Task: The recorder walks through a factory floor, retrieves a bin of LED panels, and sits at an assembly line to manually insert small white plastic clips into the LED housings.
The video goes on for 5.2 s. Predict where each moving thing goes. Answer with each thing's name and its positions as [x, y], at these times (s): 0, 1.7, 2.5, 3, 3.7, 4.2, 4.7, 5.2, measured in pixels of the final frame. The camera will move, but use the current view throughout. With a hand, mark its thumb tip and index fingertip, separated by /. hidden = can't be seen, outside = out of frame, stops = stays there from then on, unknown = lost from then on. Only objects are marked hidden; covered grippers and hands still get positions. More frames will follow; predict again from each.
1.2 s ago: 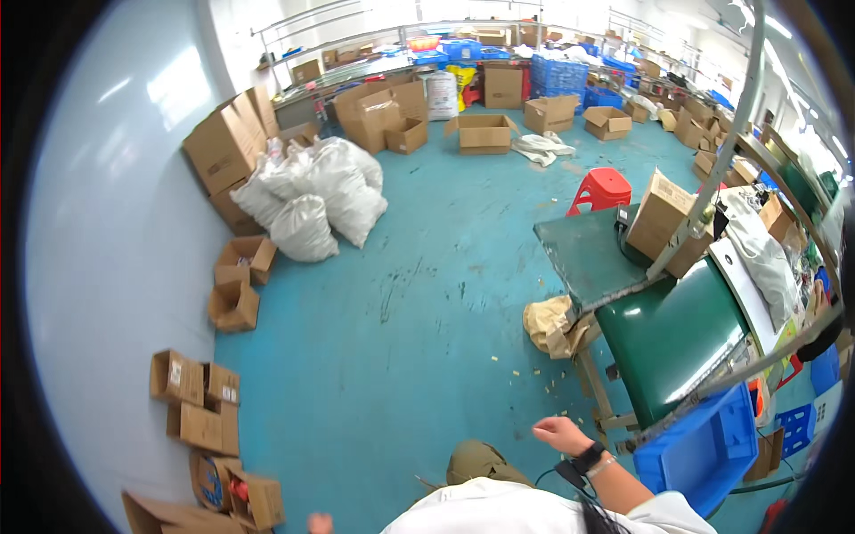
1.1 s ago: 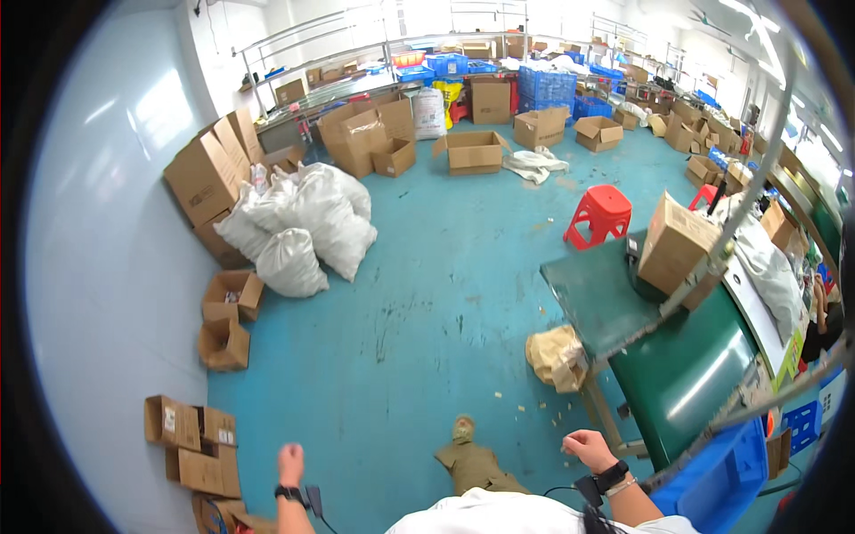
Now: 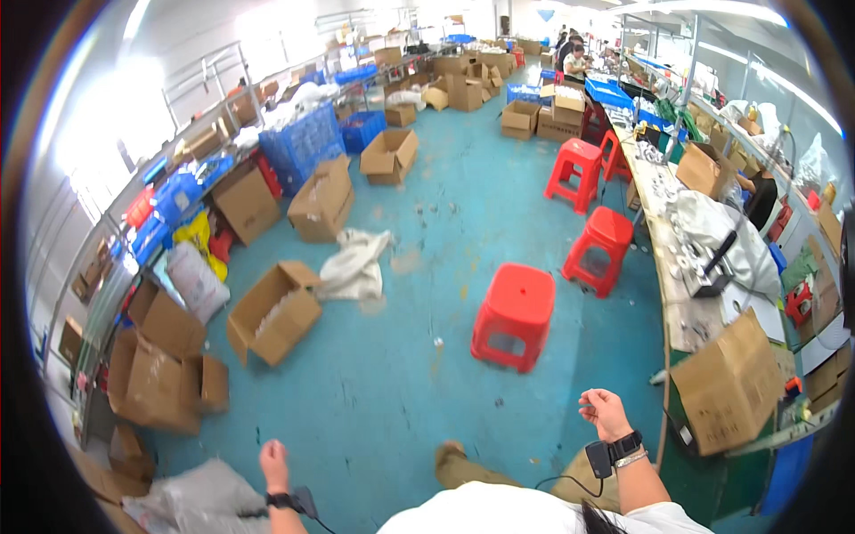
left hand: [282, 443]/[284, 444] [415, 75]/[412, 78] [434, 63]/[431, 64] [467, 32]/[467, 34] [495, 28]/[495, 28] [497, 29]/[497, 30] [517, 25]/[518, 25] [519, 25]/[520, 26]
right hand: [588, 387]/[582, 391] [467, 3]/[467, 7] [487, 45]/[488, 47] [506, 65]/[508, 68] [518, 39]/[518, 41] [525, 28]/[524, 29] [536, 31]/[536, 32] [544, 28]/[544, 28]

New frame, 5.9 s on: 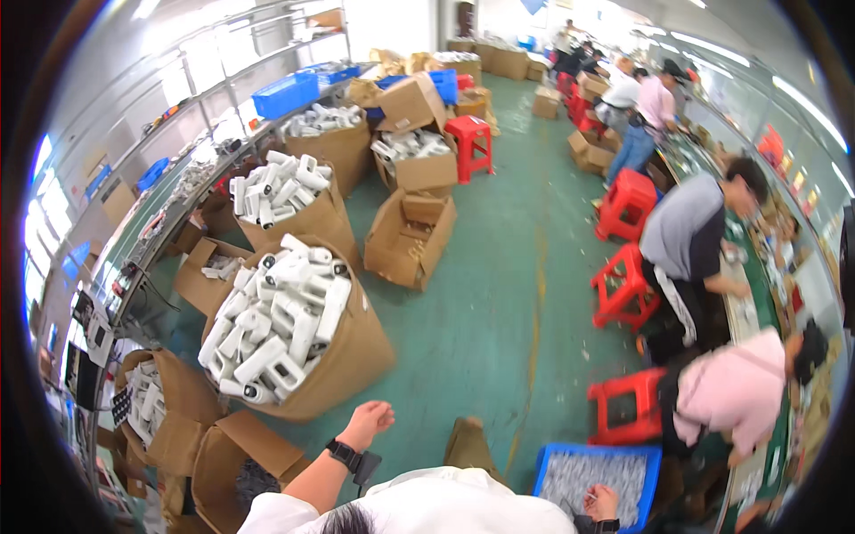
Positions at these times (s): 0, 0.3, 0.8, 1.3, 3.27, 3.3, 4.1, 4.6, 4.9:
empty blue plastic bin: [286, 95] [286, 95] [286, 95] [286, 95] [286, 95] [286, 95] [286, 95] [303, 101] [303, 107]
left hand: [385, 406]/[390, 408] [366, 395]/[360, 402] [462, 184]/[458, 190] [471, 265]/[468, 275] [427, 177]/[429, 185] [420, 179]/[423, 187] [324, 175]/[321, 183] [307, 156]/[302, 164] [308, 142]/[302, 150]
right hand: [598, 485]/[594, 487] [583, 275]/[581, 278] [606, 305]/[608, 310] [573, 155]/[574, 157] [417, 112]/[419, 116] [408, 107]/[409, 110] [311, 83]/[312, 89] [310, 92]/[314, 96] [318, 110]/[318, 108]

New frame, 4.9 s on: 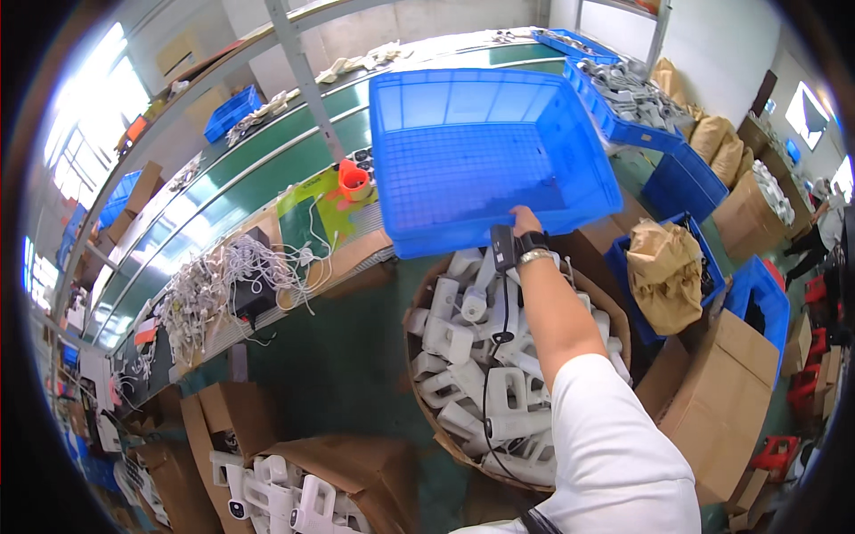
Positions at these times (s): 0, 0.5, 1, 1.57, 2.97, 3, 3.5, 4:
empty blue plastic bin: [484, 160] [517, 240] [531, 450] outside hidden hidden hidden hidden
left hand: [363, 513]/[350, 504] outside/[370, 517] outside/[390, 523] outside/[518, 530] outside outside unknown
right hand: [508, 229]/[511, 217] [610, 302]/[607, 287] outside unknown

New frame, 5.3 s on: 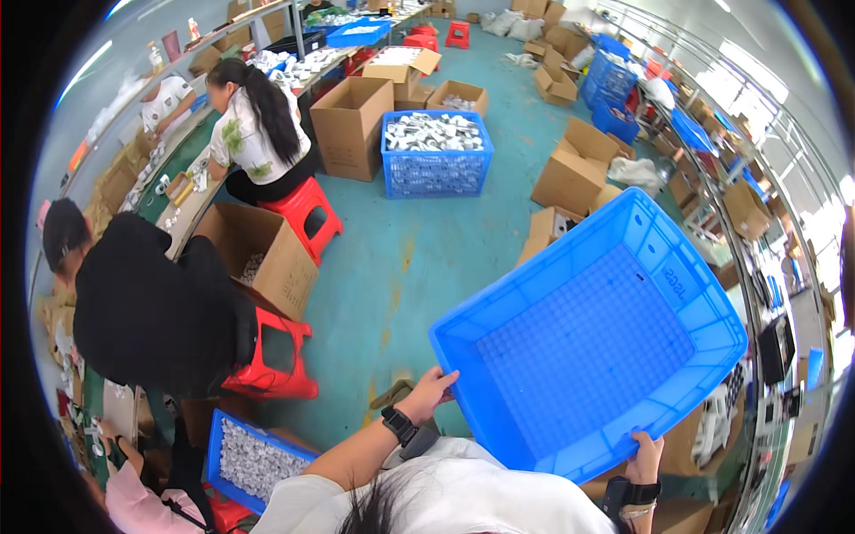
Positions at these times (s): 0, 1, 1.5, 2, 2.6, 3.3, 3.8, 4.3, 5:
empty blue plastic bin: [585, 344] [596, 150] [626, 127] [610, 106] [579, 69] [528, 37] [522, 25] [519, 22] [496, 9]
left hand: [458, 373]/[458, 374] [520, 167]/[523, 175] [566, 133]/[567, 141] [555, 114]/[556, 120] [539, 76]/[540, 82] [495, 51]/[495, 53] [492, 33]/[492, 34] [491, 28]/[491, 30] [482, 21]/[481, 23]
right hand: [635, 435]/[641, 421] [646, 193]/[650, 192] [662, 152]/[668, 159] [640, 121]/[645, 126] [605, 77]/[611, 81] [548, 42]/[550, 42] [539, 28]/[540, 29] [533, 25]/[535, 26] [513, 10]/[513, 9]

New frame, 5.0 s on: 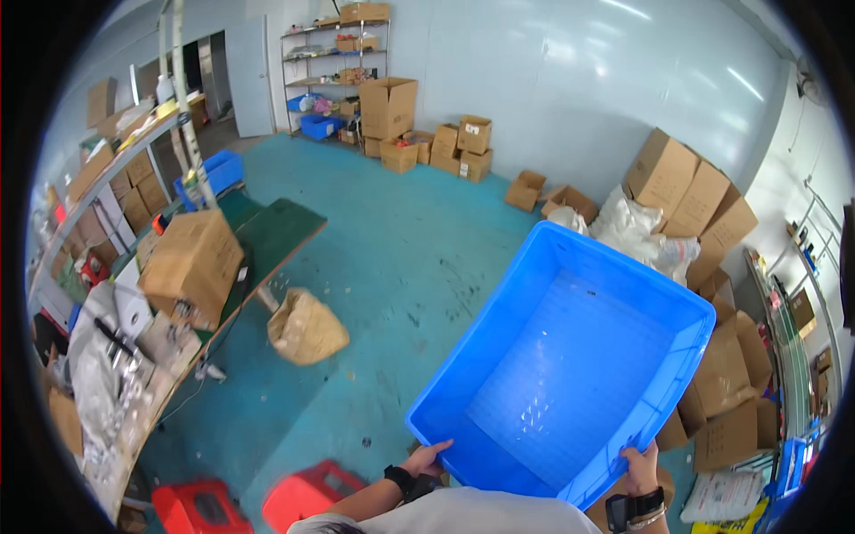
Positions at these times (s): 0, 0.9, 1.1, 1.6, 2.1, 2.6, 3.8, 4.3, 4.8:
empty blue plastic bin: [561, 371] [421, 200] [398, 180] [340, 154] [284, 143] [216, 173] [107, 238] [73, 245] [55, 292]
left hand: [447, 445]/[449, 443] [393, 284]/[394, 287] [374, 254]/[375, 258] [323, 210]/[322, 211] [288, 193]/[289, 197] [239, 208]/[240, 214] [134, 257]/[135, 261] [86, 271]/[87, 276] [72, 306]/[74, 312]
right hand: [620, 459]/[627, 437] [484, 198]/[480, 192] [459, 178]/[459, 173] [385, 143]/[383, 141] [323, 122]/[319, 120] [245, 142]/[240, 143] [125, 202]/[121, 204] [89, 213]/[87, 214] [64, 255]/[63, 258]

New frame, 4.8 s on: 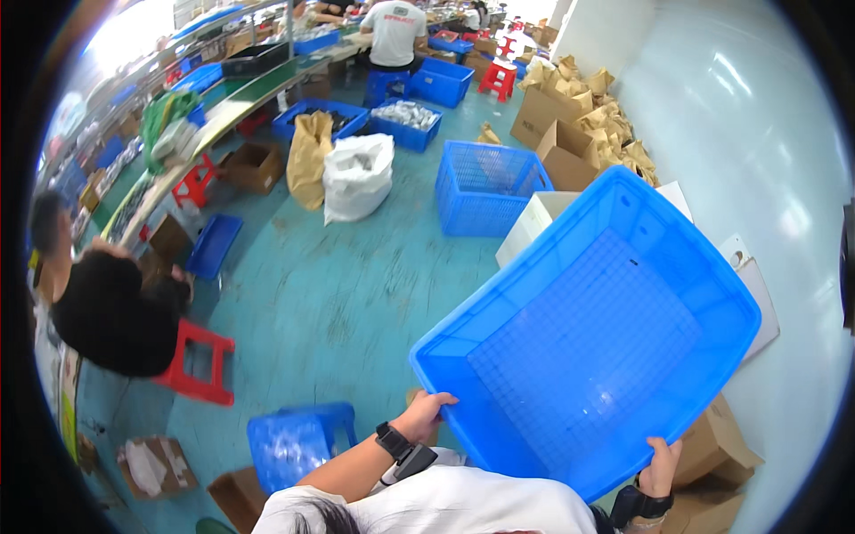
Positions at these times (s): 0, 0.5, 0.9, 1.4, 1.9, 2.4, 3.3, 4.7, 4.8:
empty blue plastic bin: [585, 339] [592, 241] [538, 165] [539, 135] [550, 118] [555, 97] [577, 86] [552, 64] [548, 65]
left hand: [455, 403]/[456, 395] [495, 260]/[496, 264] [455, 200]/[454, 205] [469, 142]/[469, 148] [494, 123]/[495, 129] [505, 101]/[506, 105] [541, 86]/[540, 88] [530, 72]/[529, 75] [526, 69]/[525, 72]
right hand: [650, 445]/[659, 424] [655, 326]/[661, 318] [605, 208]/[608, 204] [594, 161]/[601, 165] [590, 136]/[598, 140] [587, 107]/[595, 112] [600, 93]/[605, 98] [575, 65]/[576, 67] [571, 68]/[572, 69]

